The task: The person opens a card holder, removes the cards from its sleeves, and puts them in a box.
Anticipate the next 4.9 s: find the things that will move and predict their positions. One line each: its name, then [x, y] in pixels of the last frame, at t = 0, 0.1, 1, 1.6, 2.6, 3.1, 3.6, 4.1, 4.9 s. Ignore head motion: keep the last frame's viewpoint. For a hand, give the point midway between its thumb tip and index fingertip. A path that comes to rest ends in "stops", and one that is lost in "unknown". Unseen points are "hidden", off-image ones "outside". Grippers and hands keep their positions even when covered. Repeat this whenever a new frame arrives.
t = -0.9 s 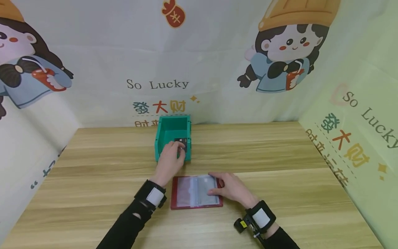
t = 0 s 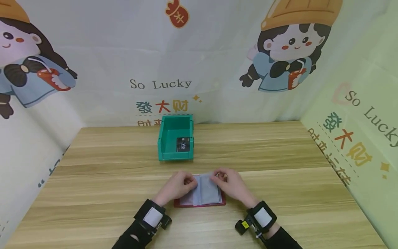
plain black chip card: hidden hidden [210, 190] [210, 190] [210, 190] [209, 189] [209, 189] [207, 189] [201, 189]
left hand: [192, 180] [193, 180] [190, 180] [181, 177] [196, 182] [196, 181] [196, 181] [195, 181] [192, 181]

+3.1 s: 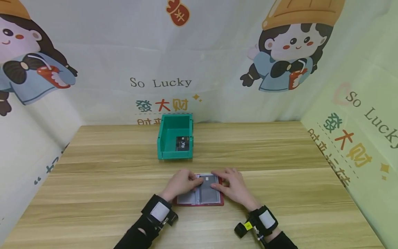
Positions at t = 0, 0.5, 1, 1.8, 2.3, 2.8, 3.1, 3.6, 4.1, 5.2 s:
plain black chip card: [208, 189] [208, 189] [207, 189] [201, 189] [194, 188] [189, 186] [186, 180] [181, 163] [180, 150] [181, 141]
left hand: [195, 180] [195, 180] [194, 180] [191, 180] [187, 179] [182, 177] [178, 170] [173, 155] [170, 143] [174, 138]

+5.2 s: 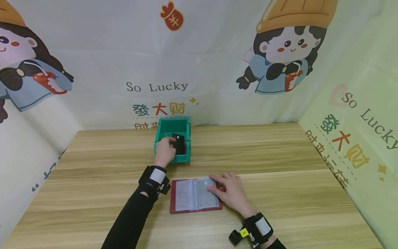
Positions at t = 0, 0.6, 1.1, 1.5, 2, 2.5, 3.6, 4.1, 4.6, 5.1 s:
red card holder with clear sleeves: [196, 195] [196, 195] [196, 195] [196, 195] [196, 195] [197, 194] [196, 195] [196, 195] [189, 191] [188, 192]
left hand: [171, 142] [175, 147] [177, 148] [180, 147] [190, 181] [192, 184] [190, 181] [187, 174] [175, 172] [185, 181]
right hand: [204, 178] [204, 178] [204, 178] [204, 178] [204, 178] [204, 178] [198, 187] [195, 190] [200, 181] [199, 181]

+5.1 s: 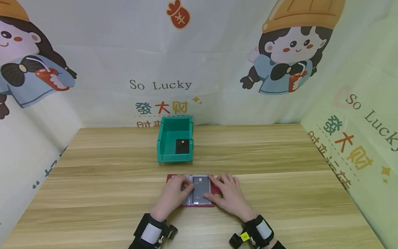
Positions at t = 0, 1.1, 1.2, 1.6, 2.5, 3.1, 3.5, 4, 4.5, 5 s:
plain black chip card: [201, 190] [200, 190] [201, 190] [200, 190] [195, 188] [190, 187] [189, 187] [180, 179] [177, 158] [178, 143]
left hand: [188, 181] [190, 182] [190, 182] [189, 182] [185, 181] [182, 179] [181, 178] [173, 170] [168, 151] [171, 138]

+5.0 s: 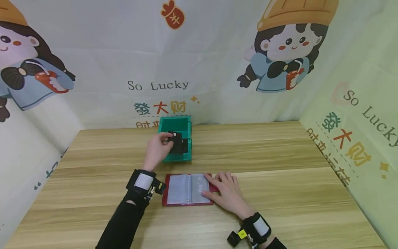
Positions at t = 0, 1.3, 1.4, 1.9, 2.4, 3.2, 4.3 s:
left hand: [170, 138] [177, 143] [178, 145] [176, 149] [180, 151] [191, 179] [197, 185]

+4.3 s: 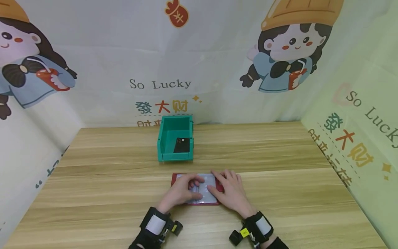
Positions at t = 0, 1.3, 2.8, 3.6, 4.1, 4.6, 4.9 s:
left hand: [198, 184] [200, 177] [189, 174] [180, 174] [191, 178] stops
right hand: [204, 175] [210, 176] [200, 186] [208, 174] [207, 175] stops

